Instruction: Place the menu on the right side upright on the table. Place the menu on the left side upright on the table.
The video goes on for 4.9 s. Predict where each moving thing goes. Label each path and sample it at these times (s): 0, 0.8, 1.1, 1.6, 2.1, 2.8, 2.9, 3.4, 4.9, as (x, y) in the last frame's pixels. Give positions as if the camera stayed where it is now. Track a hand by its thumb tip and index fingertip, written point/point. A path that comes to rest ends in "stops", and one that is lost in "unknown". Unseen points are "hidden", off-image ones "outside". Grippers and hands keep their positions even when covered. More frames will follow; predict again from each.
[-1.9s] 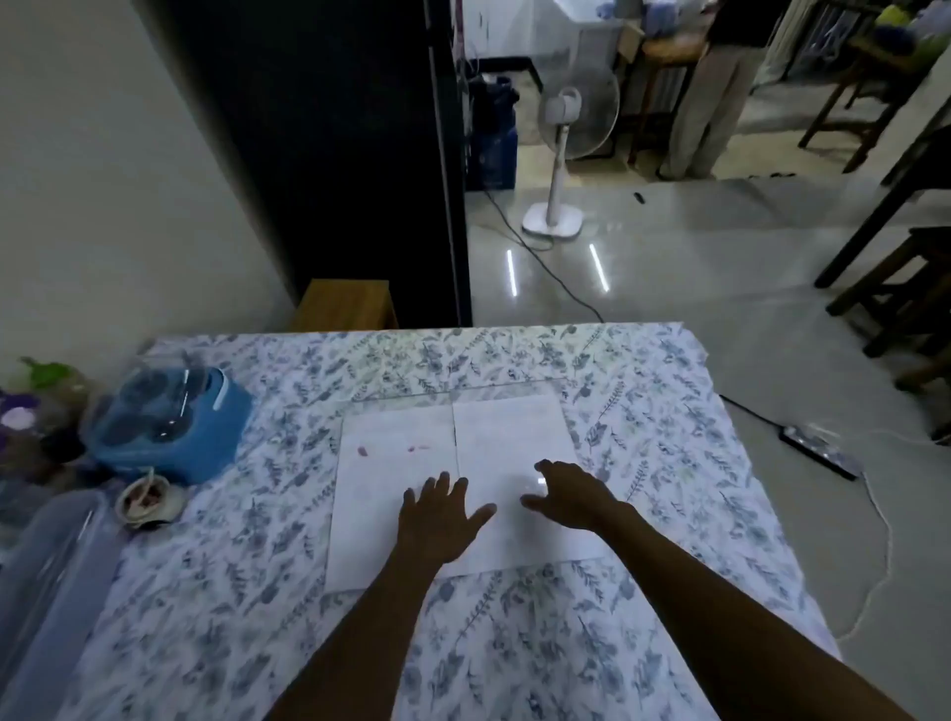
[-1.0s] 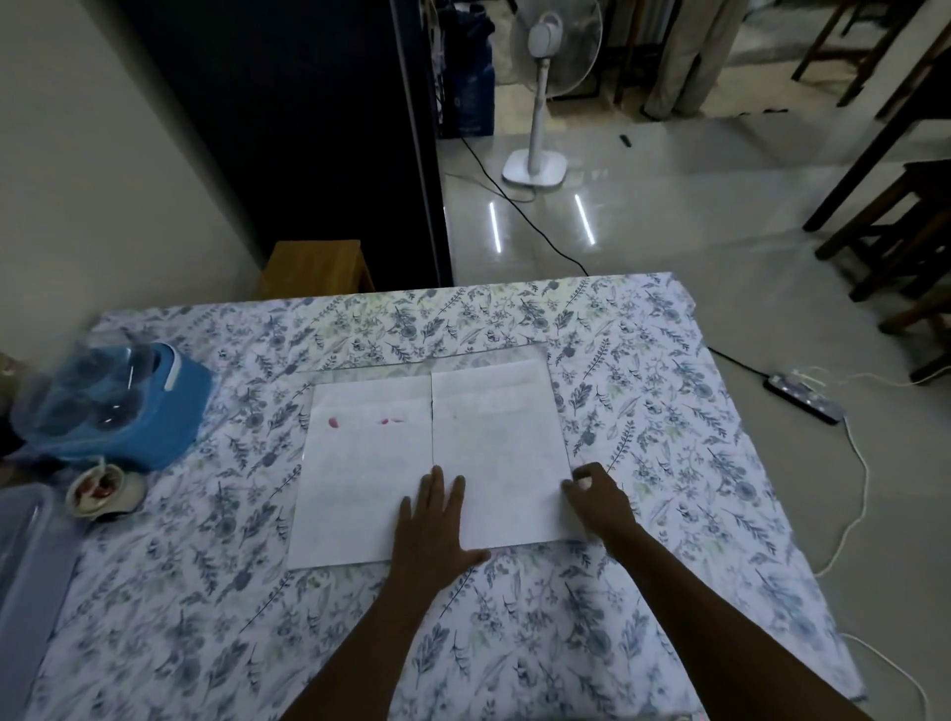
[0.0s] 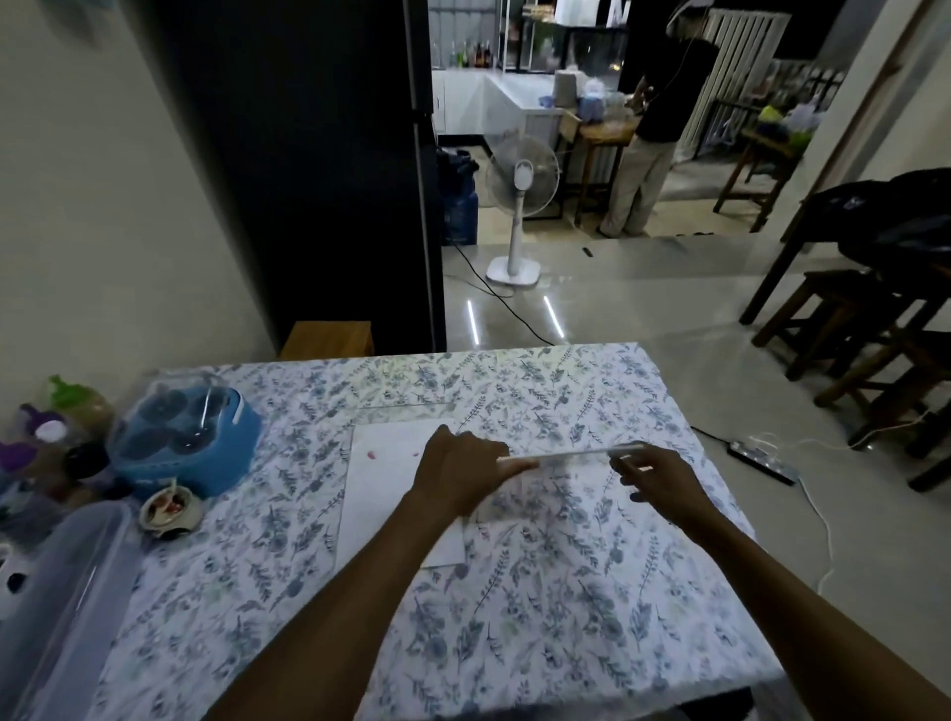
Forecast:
Thai food menu in acrylic stand: (562, 467) (526, 401) stops
Chinese food menu in acrylic stand: (398, 488) (398, 488) (398, 488) (398, 488) (398, 488) (374, 522) (371, 529) (356, 478) (358, 429)
left hand: (521, 458)/(525, 445) (498, 375)/(474, 367) (498, 385)/(473, 380) (415, 445)/(402, 439) (346, 541)/(334, 534) (276, 572)/(277, 567) (263, 580)/(264, 573) (249, 500)/(248, 482) (274, 373)/(248, 348)
right hand: (612, 455)/(611, 458) (576, 386)/(580, 389) (575, 390)/(577, 395) (534, 455)/(551, 452) (447, 532)/(469, 519) (458, 577)/(436, 551) (450, 577)/(434, 553) (418, 462)/(424, 473) (406, 379)/(410, 376)

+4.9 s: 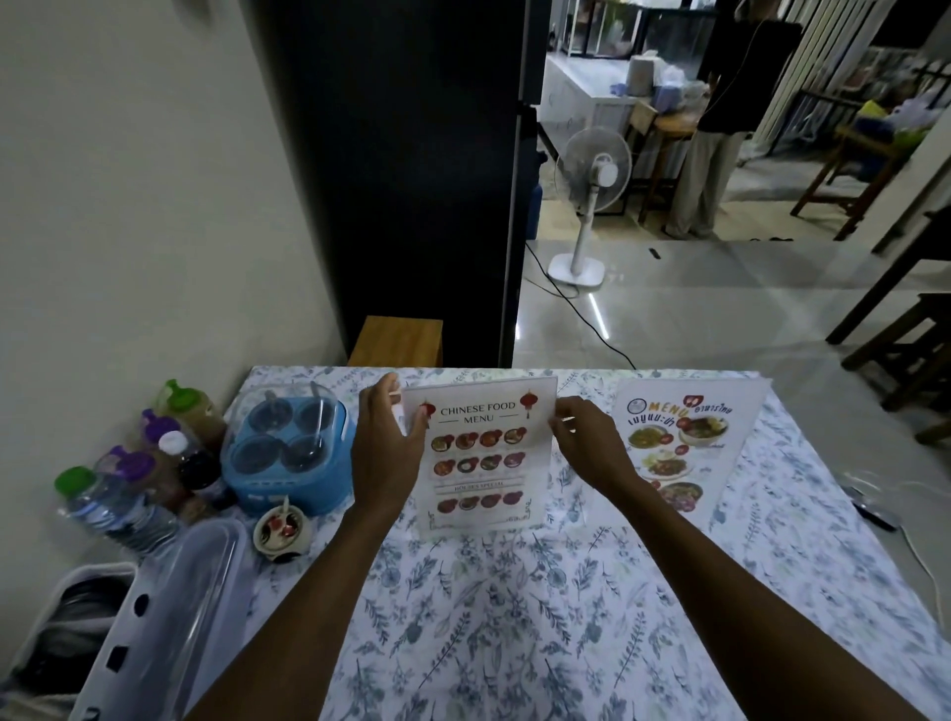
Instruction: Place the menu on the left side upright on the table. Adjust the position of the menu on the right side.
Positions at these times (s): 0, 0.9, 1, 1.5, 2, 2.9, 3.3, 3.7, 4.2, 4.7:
Thai food menu in acrylic stand: (676, 452) (676, 452) (676, 452) (676, 452) (671, 447) (800, 360) (774, 350) (756, 341) (742, 327) (743, 328)
left hand: (422, 406)/(394, 375) (645, 451)/(640, 443) (642, 459)/(635, 453) (624, 497)/(593, 479) (613, 490)/(604, 489) (734, 393)/(721, 394) (723, 382)/(711, 388) (705, 368)/(696, 372) (698, 361)/(692, 360) (703, 365)/(685, 360)
right hand: (553, 416)/(554, 411) (747, 495)/(740, 480) (758, 507)/(755, 492) (714, 515)/(726, 494) (706, 501)/(704, 496) (842, 420)/(839, 421) (808, 398)/(803, 398) (783, 381)/(778, 384) (772, 374)/(769, 371) (775, 388)/(784, 386)

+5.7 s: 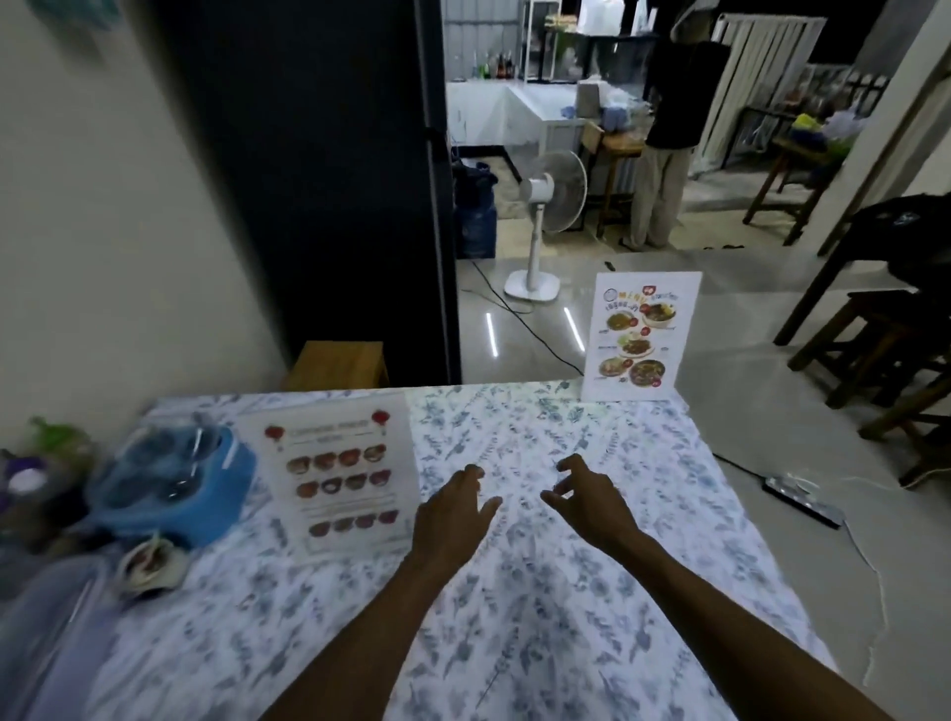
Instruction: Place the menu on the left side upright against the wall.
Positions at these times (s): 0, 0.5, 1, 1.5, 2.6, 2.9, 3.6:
Chinese food menu in acrylic stand: (339, 482) (339, 482) (352, 482) (355, 431) (232, 353) (192, 353) (166, 351)
left hand: (494, 496)/(477, 475) (322, 550)/(307, 542) (311, 536)/(293, 521) (310, 482)/(307, 463) (181, 392)/(178, 387) (144, 391)/(134, 397) (140, 386)/(127, 388)
right hand: (537, 496)/(553, 472) (418, 537)/(434, 507) (421, 526)/(426, 523) (421, 470)/(422, 472) (269, 394)/(274, 396) (232, 394)/(241, 396) (210, 398)/(220, 395)

